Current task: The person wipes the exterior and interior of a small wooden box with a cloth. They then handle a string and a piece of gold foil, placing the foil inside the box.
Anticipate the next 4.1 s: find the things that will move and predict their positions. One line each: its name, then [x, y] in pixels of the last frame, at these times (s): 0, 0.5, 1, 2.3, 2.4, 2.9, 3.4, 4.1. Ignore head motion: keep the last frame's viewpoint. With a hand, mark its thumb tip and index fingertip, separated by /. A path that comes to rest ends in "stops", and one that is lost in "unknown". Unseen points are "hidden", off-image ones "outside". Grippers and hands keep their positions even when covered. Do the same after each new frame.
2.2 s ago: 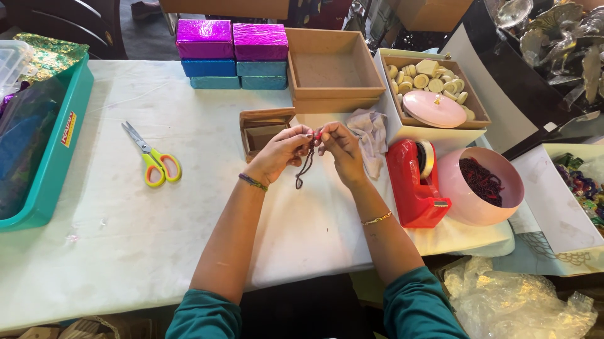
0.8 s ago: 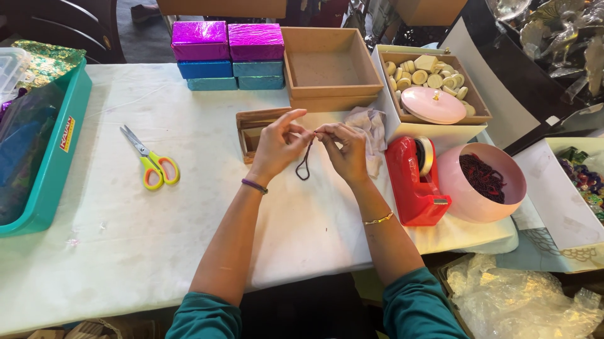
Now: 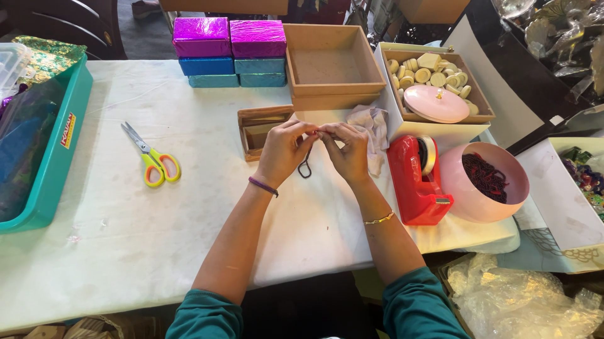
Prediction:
dark red string loop: [308, 155] [306, 155] [321, 158] [316, 163] [314, 162] [312, 156] [312, 149] [309, 162]

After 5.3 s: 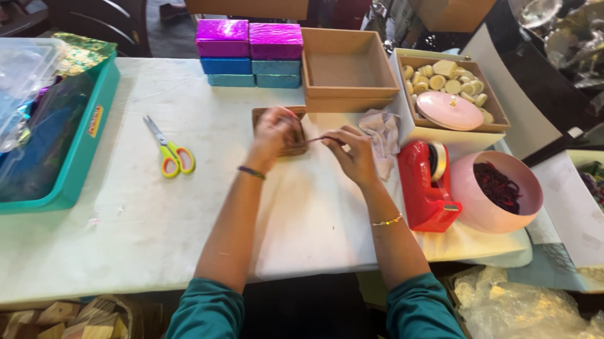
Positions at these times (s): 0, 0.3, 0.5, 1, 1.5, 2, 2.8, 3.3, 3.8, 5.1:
dark red string loop: [310, 141] [323, 144] [319, 128] [272, 117] hidden hidden [285, 142] [285, 142] hidden hidden
gold foil pouch: [81, 54] [81, 54] [81, 54] [81, 54] [72, 49] [137, 52] [293, 205] [317, 162] [312, 155] [307, 161]
left hand: [293, 119]/[294, 118] [326, 137]/[334, 143] [319, 129]/[327, 133] [276, 108]/[278, 112] [85, 91]/[73, 74] [150, 87]/[143, 69] [305, 148]/[304, 137] [304, 146]/[303, 146] [289, 138]/[281, 139] [293, 145]/[304, 117]
right hand: [322, 141]/[323, 138] [334, 131]/[334, 127] [332, 130]/[333, 124] [295, 151]/[289, 131] [293, 159]/[290, 130] [300, 156]/[301, 128] [333, 130]/[329, 127] [327, 154]/[327, 144] [320, 148]/[318, 145] [320, 159]/[322, 139]

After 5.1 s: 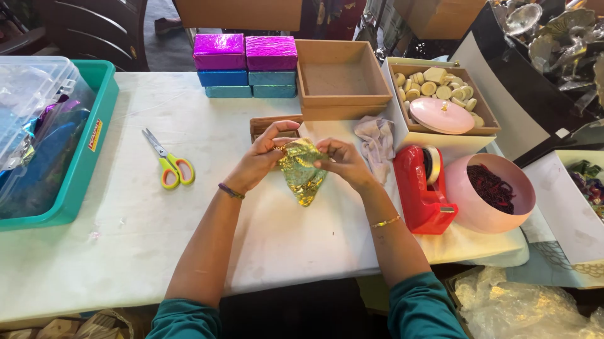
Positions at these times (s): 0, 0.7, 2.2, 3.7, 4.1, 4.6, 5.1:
gold foil pouch: [302, 169] [314, 175] [313, 177] [314, 187] [318, 172] [294, 149] [280, 146]
left hand: [288, 154]/[298, 127] [289, 157]/[290, 135] [280, 191]/[276, 190] [302, 209]/[305, 193] [299, 179]/[304, 171] [275, 146]/[276, 138] [270, 146]/[266, 140]
right hand: [315, 167]/[317, 147] [328, 156]/[328, 133] [321, 167]/[315, 148] [331, 205]/[333, 186] [330, 171]/[326, 167] [310, 142]/[314, 135] [291, 142]/[295, 137]

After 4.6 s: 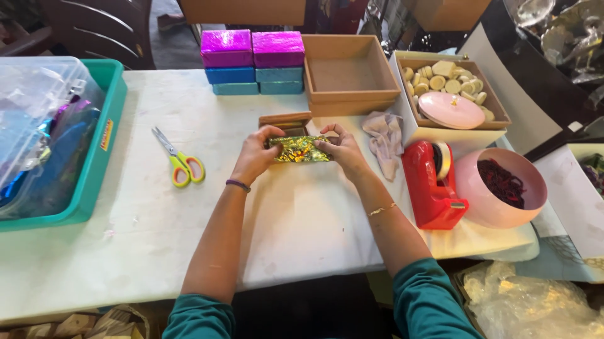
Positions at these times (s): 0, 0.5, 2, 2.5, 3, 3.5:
gold foil pouch: [300, 149] [286, 146] [287, 144] [287, 145] hidden hidden
small hinged wooden box: [285, 130] [285, 130] [285, 130] [285, 130] [285, 130] [271, 151]
left hand: [281, 146]/[282, 138] [276, 146]/[272, 140] [285, 144]/[269, 150] [252, 118]/[252, 113] [237, 119]/[251, 114] [202, 136]/[195, 126]
right hand: [316, 142]/[320, 135] [297, 141]/[301, 137] [294, 147]/[301, 148] [326, 119]/[324, 103] [307, 133]/[329, 97] [272, 166]/[271, 141]

